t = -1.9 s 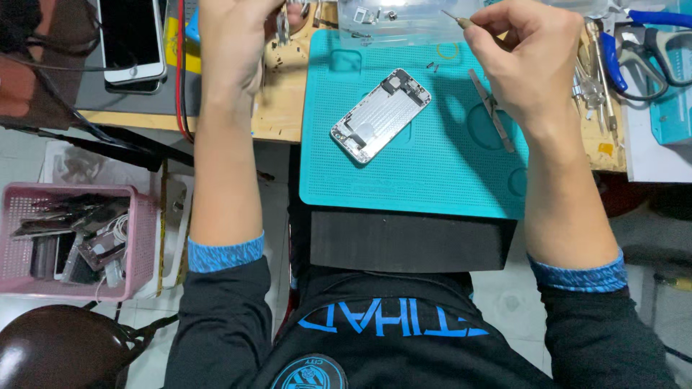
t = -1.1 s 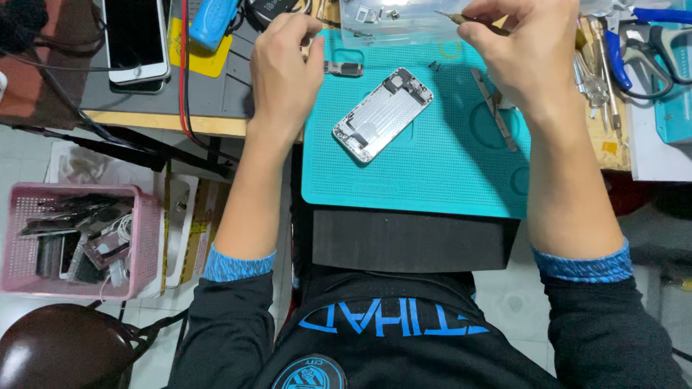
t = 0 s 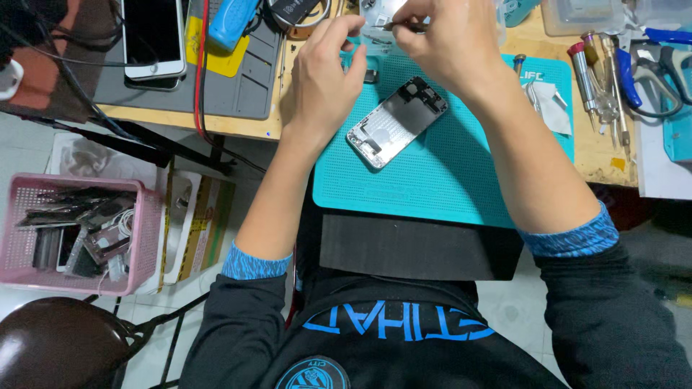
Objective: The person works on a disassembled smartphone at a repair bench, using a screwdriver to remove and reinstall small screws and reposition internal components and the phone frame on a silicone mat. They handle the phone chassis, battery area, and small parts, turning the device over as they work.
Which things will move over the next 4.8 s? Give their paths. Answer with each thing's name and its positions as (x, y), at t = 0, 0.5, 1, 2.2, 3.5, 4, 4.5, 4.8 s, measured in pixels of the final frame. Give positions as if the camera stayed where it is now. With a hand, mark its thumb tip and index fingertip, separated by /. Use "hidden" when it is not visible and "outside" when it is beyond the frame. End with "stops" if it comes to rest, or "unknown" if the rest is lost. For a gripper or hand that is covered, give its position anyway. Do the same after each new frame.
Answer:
silver phone chassis: (397, 122) (397, 122) (397, 122) (412, 118) (401, 128) stops
brass precision screwdriver: (404, 24) (434, 17) (440, 16) (484, 118) hidden hidden (468, 30) (470, 79)
left hand: (363, 45)/(362, 18) (365, 48)/(361, 22) (376, 44)/(370, 22) (414, 144)/(417, 91) unknown
right hand: (405, 31)/(402, 16) (436, 27)/(432, 14) (444, 22)/(441, 11) (488, 123)/(485, 115) unknown

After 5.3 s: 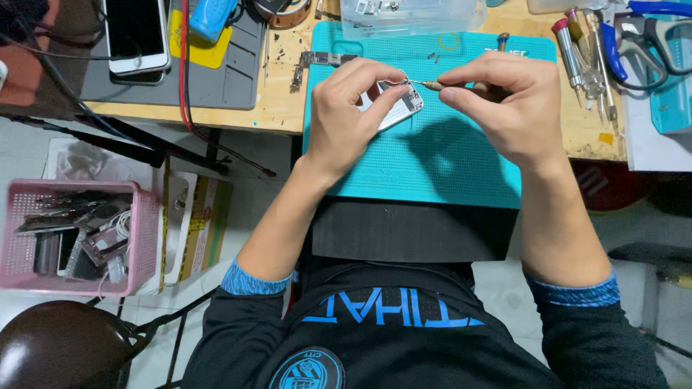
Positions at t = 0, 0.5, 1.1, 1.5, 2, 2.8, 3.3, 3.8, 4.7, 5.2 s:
brass precision screwdriver: (449, 88) (452, 97) (453, 103) (439, 103) (410, 116) (392, 124) (391, 125) (385, 122) (380, 121) (378, 120)
left hand: (405, 89)/(399, 78) (399, 92)/(396, 86) (400, 101)/(397, 92) (322, 98)/(322, 80) (343, 109)/(343, 98) (345, 108)/(347, 96) (345, 108)/(346, 97) (347, 108)/(349, 104) stops
right hand: (447, 95)/(449, 86) (442, 102)/(443, 88) (439, 107)/(438, 93) (433, 106)/(433, 94) (403, 121)/(403, 108) (382, 124)/(382, 112) (380, 125)/(381, 112) (374, 122)/(375, 111) (371, 118)/(375, 106) (369, 123)/(377, 105)

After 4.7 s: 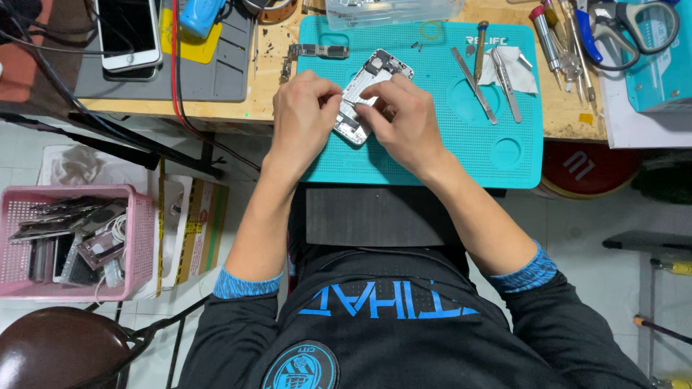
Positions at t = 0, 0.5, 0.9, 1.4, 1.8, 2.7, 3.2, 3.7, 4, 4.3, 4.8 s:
silver phone chassis: (368, 92) (367, 91) (366, 91) (371, 90) (370, 88) (368, 94) (370, 96) (384, 97) (398, 101) stops
brass precision screwdriver: (368, 108) (366, 107) (365, 107) (368, 108) (366, 107) (389, 96) outside outside outside outside outside
left hand: (338, 96)/(339, 92) (339, 95)/(338, 92) (337, 95)/(337, 93) (339, 97)/(340, 94) (340, 98)/(340, 94) (339, 99)/(339, 95) (342, 88)/(337, 84) (359, 88)/(355, 90) (387, 102)/(373, 83) (383, 143)/(364, 90) (383, 143)/(364, 86)
right hand: (359, 106)/(363, 94) (357, 111)/(365, 93) (359, 111)/(368, 102) (359, 114)/(367, 104) (358, 112)/(367, 105) (382, 99)/(383, 86) (449, 1)/outside outside outside outside outside

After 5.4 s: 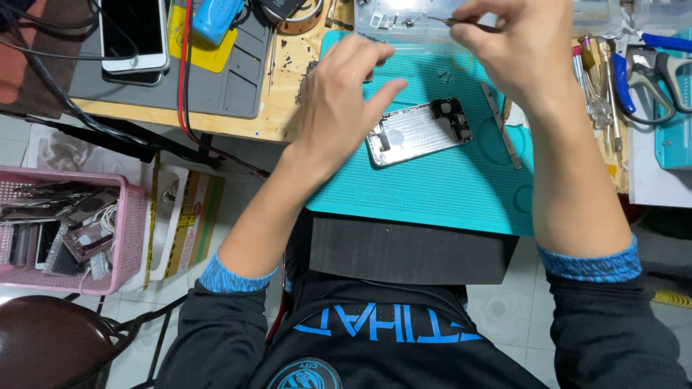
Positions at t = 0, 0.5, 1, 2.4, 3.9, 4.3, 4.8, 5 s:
brass precision screwdriver: (466, 25) (480, 90) (475, 107) (474, 115) (475, 136) (475, 136) (470, 139) (458, 138)
left hand: (403, 86)/(389, 53) (435, 97)/(432, 73) (434, 107)/(430, 96) (430, 110)/(429, 104) (420, 124)/(421, 117) (420, 128)/(422, 120) (417, 128)/(420, 121) (395, 130)/(397, 103)
right hand: (460, 29)/(460, 12) (477, 95)/(479, 77) (475, 114)/(477, 99) (469, 119)/(473, 105) (464, 138)/(469, 125) (463, 139)/(469, 126) (458, 141)/(460, 127) (445, 138)/(446, 126)

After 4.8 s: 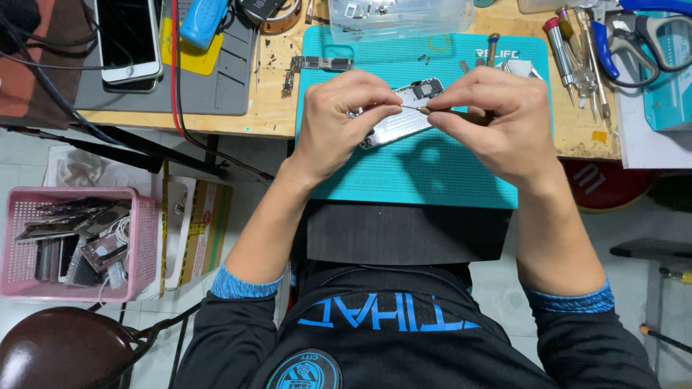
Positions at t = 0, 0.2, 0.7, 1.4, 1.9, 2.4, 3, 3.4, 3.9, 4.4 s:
silver phone chassis: (400, 117) (400, 117) (394, 112) (400, 105) (400, 100) (401, 100) stops
brass precision screwdriver: (446, 113) (435, 114) (406, 122) (404, 124) (403, 124) (402, 125) (400, 125) (398, 118) stops
left hand: (394, 107)/(396, 100) (375, 112)/(374, 86) (382, 148)/(363, 83) (387, 142)/(366, 88) stops
right hand: (434, 116)/(434, 103) (423, 115)/(423, 103) (395, 120)/(396, 110) (393, 120)/(392, 110) (393, 120)/(391, 110) (392, 121)/(390, 111) (390, 121)/(388, 111) (385, 113)/(390, 107) (383, 118)/(390, 106) (383, 114)/(392, 101)

